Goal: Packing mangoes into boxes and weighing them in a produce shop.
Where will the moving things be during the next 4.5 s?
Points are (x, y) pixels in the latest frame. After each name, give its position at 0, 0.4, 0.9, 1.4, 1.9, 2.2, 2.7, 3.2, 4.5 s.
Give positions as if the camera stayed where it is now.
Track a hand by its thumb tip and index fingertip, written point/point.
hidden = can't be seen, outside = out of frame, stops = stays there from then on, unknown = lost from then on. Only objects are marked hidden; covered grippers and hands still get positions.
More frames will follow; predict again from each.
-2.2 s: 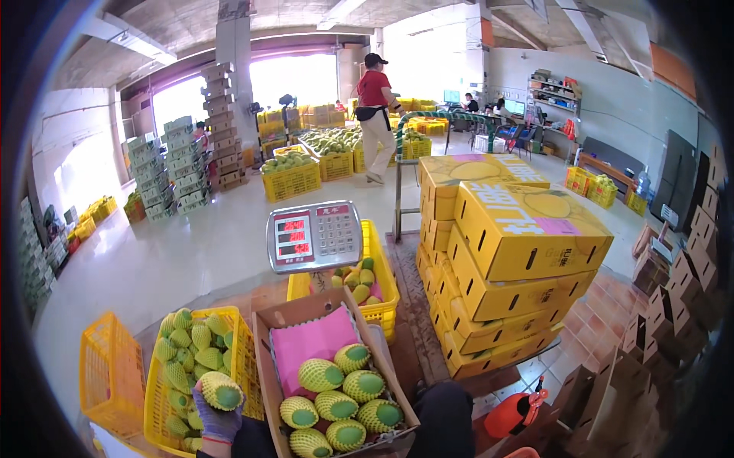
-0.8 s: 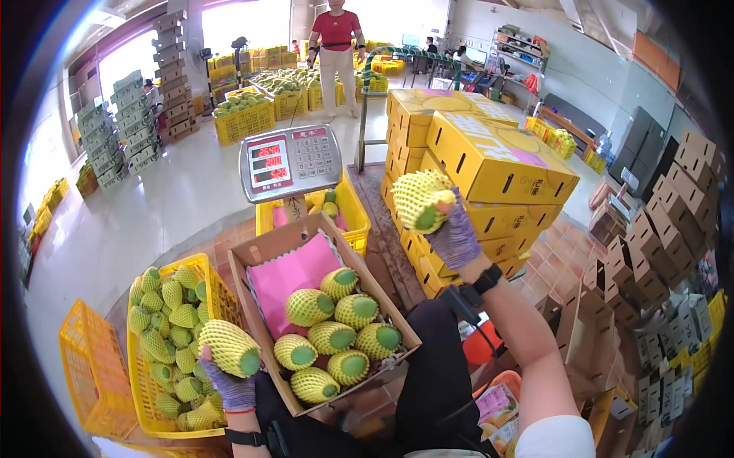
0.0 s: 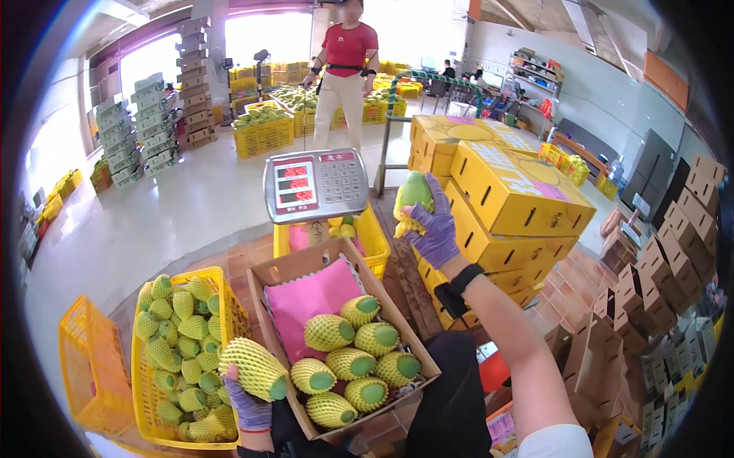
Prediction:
green mango in yellow foam net: (255, 369) (258, 366) (255, 366) (255, 367) (254, 366) (255, 366) (252, 364) (274, 369) (351, 290)
green mango in loose yellow foam net: (414, 203) (398, 168) (360, 172) (337, 178) (314, 178) (307, 176) hidden hidden hidden
left hand: (228, 367)/(238, 347) (233, 364)/(242, 343) (231, 365)/(240, 345) (229, 364)/(242, 344) (229, 365)/(239, 344) (232, 365)/(242, 344) (225, 361)/(241, 344) (237, 354)/(246, 346) (218, 444)/(199, 423)
right hand: (406, 228)/(405, 210) (388, 184)/(392, 162) (354, 185)/(355, 159) (332, 193)/(329, 167) (312, 199)/(309, 170) (304, 189)/(309, 147) (293, 342)/(290, 322) (282, 351)/(270, 360) (361, 301)/(342, 274)

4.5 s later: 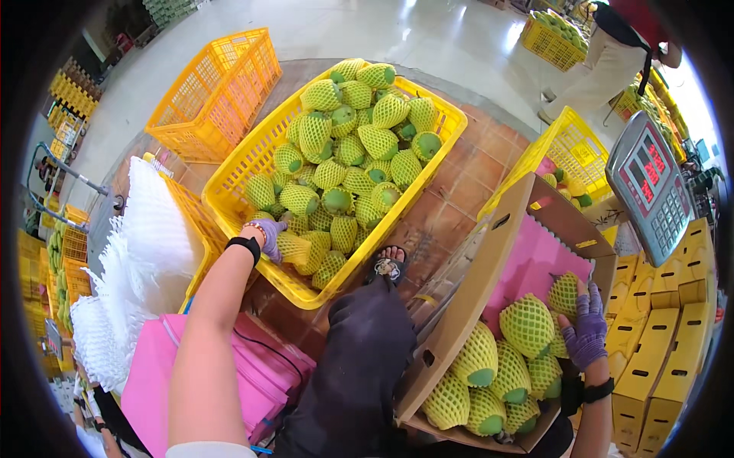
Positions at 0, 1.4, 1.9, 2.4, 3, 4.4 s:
green mango in yellow foam net: (291, 247) (504, 440) (506, 425) (473, 414) (476, 401) (496, 292)
left hand: (278, 265)/(282, 225) outside/(529, 406) (499, 439)/(513, 344) (462, 355)/(492, 367) (447, 332)/(480, 343) (327, 220)/(317, 200)
right hand: (565, 319)/(582, 281) (524, 438)/(515, 368) (541, 413)/(509, 367) (538, 368)/(517, 373) (523, 390)/(454, 400) (477, 301)/(505, 274)

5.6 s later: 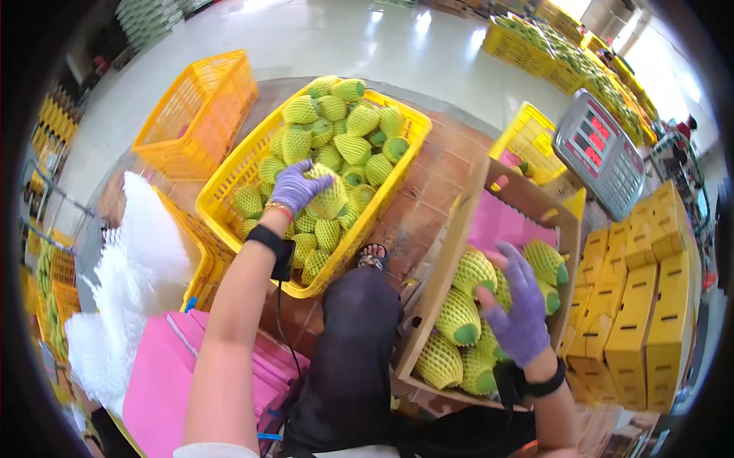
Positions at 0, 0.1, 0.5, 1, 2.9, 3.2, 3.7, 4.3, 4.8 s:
green mango in yellow foam net: (545, 262) (545, 262) (545, 262) (545, 262) (514, 257) (513, 251) (522, 248) stops
green mango in yellow foam net: (325, 191) (305, 211) stops
green mango in yellow foam net: hidden hidden hidden hidden (362, 201) (349, 183) (431, 250) (397, 234) (497, 238)
left hand: (330, 177)/(312, 161) (315, 197)/(294, 184) (331, 267)/(327, 257) (318, 279)/(318, 269) (374, 199)/(349, 183) (329, 176)/(342, 166) (394, 220)/(435, 208) (370, 202)/(404, 219) (271, 186)/(244, 185)
right hand: (484, 292)/(496, 259) (505, 307)/(515, 276) (518, 319)/(524, 299) (505, 323)/(514, 309) (522, 274)/(525, 237) (518, 267)/(528, 226) (424, 279)/(447, 224) (418, 256)/(391, 225) (492, 244)/(502, 212)

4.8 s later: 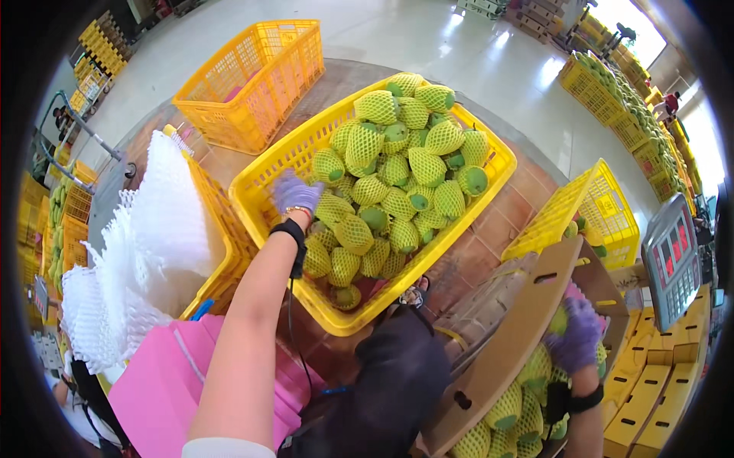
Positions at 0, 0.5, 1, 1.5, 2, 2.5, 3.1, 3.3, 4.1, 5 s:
green mango in yellow foam net: (297, 194) (300, 194) (490, 236) (610, 309) (593, 316) (593, 321) (601, 319) stops
green mango in yellow foam net: hidden hidden hidden hidden hidden (367, 215) (408, 223) (501, 283) (569, 434) outside
left hand: (323, 186)/(292, 175) (311, 178)/(284, 171) (476, 180)/(499, 199) (431, 182)/(425, 159) (355, 202)/(345, 185) (379, 223)/(365, 215) (400, 261)/(393, 203) (460, 336)/(479, 247) (516, 440)/(564, 374) outside/(596, 413)
right hand: (552, 326)/(572, 295) (573, 322)/(568, 321) (598, 337)/(562, 313) (605, 324)/(629, 299) (597, 332)/(608, 300) (595, 338)/(606, 302) (598, 340)/(623, 301) (575, 383)/(609, 345) outside (575, 449)/(562, 419)

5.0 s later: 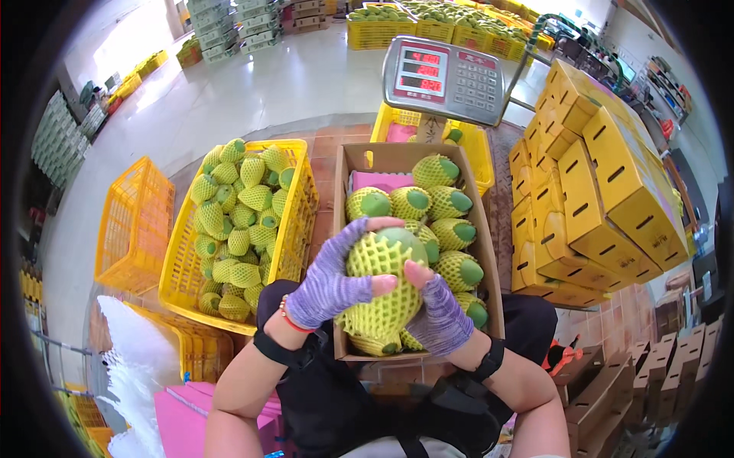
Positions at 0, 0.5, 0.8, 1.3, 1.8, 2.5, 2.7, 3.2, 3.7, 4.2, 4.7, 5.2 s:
green mango in yellow foam net: (384, 282) (373, 293) (371, 231) (396, 173) (387, 171) (380, 168) (380, 168) (395, 156) (252, 239) hidden hidden hidden
left hand: (397, 286)/(399, 225) (380, 263)/(372, 253) (343, 233)/(341, 213) (217, 228)/(215, 222) (265, 238)/(265, 236) (274, 251)/(274, 251) (276, 253)/(277, 253) (275, 239)/(266, 234) (251, 226)/(243, 220) (271, 271)/(265, 264) (291, 248)/(284, 250) (246, 181)/(256, 186)
right hand: (412, 264)/(381, 255) (410, 244)/(405, 237) (384, 229)/(387, 204) (406, 189)/(404, 157) (397, 187)/(401, 150) (385, 243)/(367, 228) (413, 192)/(405, 166) (407, 170)/(402, 139) (271, 233)/(276, 201) (359, 219)/(367, 203) (416, 217)/(422, 201) (441, 236)/(433, 215)

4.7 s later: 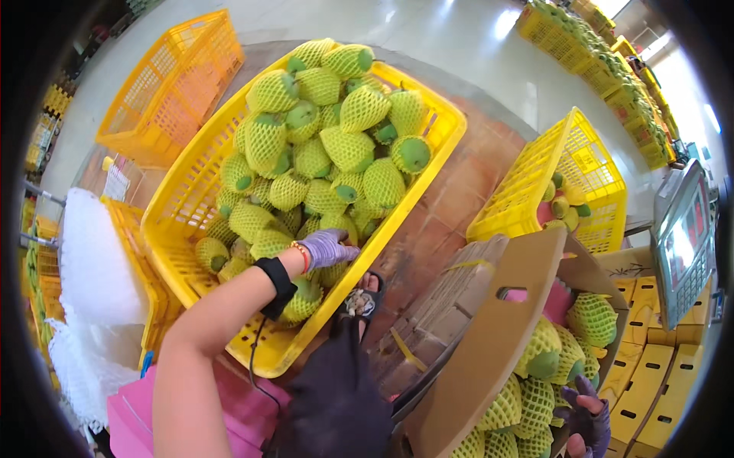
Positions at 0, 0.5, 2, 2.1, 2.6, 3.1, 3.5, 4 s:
green mango in yellow foam net: hidden hidden (372, 148) (359, 165) (419, 347) (451, 345) (565, 275) (554, 289)
left hand: (360, 251)/(344, 236) (387, 190)/(390, 189) (375, 161)/(376, 135) (338, 158)/(371, 149) outside/(551, 425) outside/(559, 423) (569, 361)/(572, 310) (325, 161)/(302, 143)
right hand: (573, 438)/(583, 394) outside/(578, 420) (554, 431)/(555, 410) (549, 445)/(549, 424) outside/(582, 437) (590, 443)/(584, 408) (580, 367)/(623, 319) (560, 326)/(587, 284)

